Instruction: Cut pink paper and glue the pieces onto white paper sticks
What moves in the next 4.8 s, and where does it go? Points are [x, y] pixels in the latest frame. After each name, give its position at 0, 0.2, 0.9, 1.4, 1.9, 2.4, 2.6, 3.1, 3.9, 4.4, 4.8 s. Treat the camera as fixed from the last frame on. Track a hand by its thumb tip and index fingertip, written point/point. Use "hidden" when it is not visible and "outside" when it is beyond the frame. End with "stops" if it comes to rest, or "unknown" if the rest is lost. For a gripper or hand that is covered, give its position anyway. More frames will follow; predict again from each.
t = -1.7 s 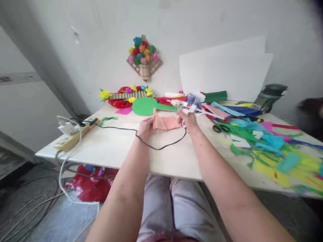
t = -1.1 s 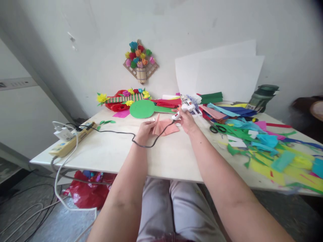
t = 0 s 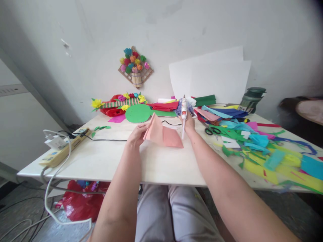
pink paper sheet: [163, 134] [156, 132] [143, 122] [145, 127] [147, 129] [152, 132] [154, 134] [156, 136] [161, 139] stops
white hot glue gun: [184, 110] [181, 111] [171, 120] [162, 123] [162, 124] [162, 124] hidden hidden hidden hidden hidden
left hand: [150, 126]/[152, 125] [144, 122]/[145, 119] [136, 109]/[139, 106] [136, 104]/[140, 100] [140, 107]/[142, 106] [153, 122]/[154, 122] [156, 124]/[157, 124] [157, 127]/[156, 127] [160, 127]/[158, 128] [159, 128]/[159, 130] [158, 131]/[155, 135]
right hand: [179, 115]/[183, 112] [181, 118]/[182, 112] [179, 121]/[174, 116] [172, 122]/[171, 122] [173, 123]/[173, 121] [165, 116]/[159, 111] [163, 117]/[159, 116] [162, 121]/[163, 123] [159, 119]/[166, 122] stops

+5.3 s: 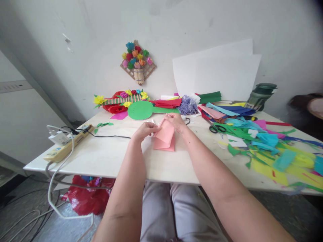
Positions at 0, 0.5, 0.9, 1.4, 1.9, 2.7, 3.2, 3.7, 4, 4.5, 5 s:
left hand: [161, 128]/[157, 132] [160, 130]/[154, 135] [161, 125]/[158, 129] [163, 126]/[158, 129] [162, 125]/[159, 129] [160, 129]/[158, 128] [158, 126]/[157, 124] [158, 127]/[157, 123] [158, 127]/[158, 123] [161, 127]/[159, 130] [158, 123]/[155, 125]
right hand: [164, 116]/[171, 119] [165, 115]/[173, 119] [162, 118]/[165, 122] [160, 121]/[166, 125] [161, 119]/[163, 124] [165, 113]/[173, 119] [162, 125]/[164, 124] [164, 125]/[164, 124] [162, 121]/[163, 122] [161, 126]/[163, 125] [162, 119]/[166, 108]

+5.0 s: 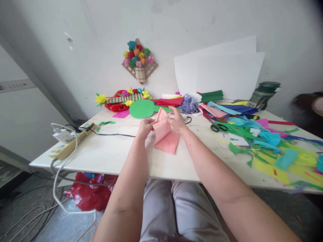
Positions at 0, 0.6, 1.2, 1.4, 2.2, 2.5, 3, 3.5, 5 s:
pink paper sheet: [165, 132] [161, 130] [162, 127] [166, 125] [179, 125] [181, 125] [178, 122] [182, 126] [185, 125]
black-handled scissors: [217, 126] [217, 126] [217, 126] [217, 126] [217, 126] [217, 126] [217, 126] [217, 126] [209, 118]
left hand: [159, 122]/[157, 123] [155, 121]/[154, 120] [153, 120]/[151, 119] [154, 119]/[152, 119] [160, 119]/[157, 121] [167, 117]/[162, 120] [169, 119]/[166, 121] [172, 123]/[171, 121] [168, 119]/[166, 120]
right hand: [164, 117]/[168, 107] [166, 128]/[169, 126] [174, 130]/[174, 130] [176, 125]/[175, 126] [194, 121]/[190, 117] [198, 118]/[193, 114] [189, 115]/[187, 113] [174, 117]/[169, 110] [208, 122]/[209, 118]

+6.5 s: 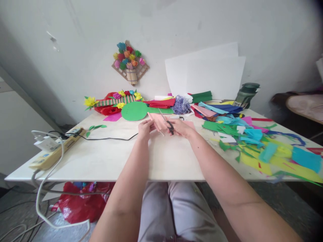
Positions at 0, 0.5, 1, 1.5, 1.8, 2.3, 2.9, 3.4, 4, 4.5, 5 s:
black-handled scissors: [168, 125] [170, 128] [180, 131] [174, 130] [171, 130] [171, 130] [171, 130] stops
right hand: [164, 124]/[164, 126] [168, 127]/[167, 131] [178, 132]/[177, 137] [170, 132]/[171, 135] [168, 132]/[169, 135] [167, 132]/[170, 135] [165, 133]/[169, 136] stops

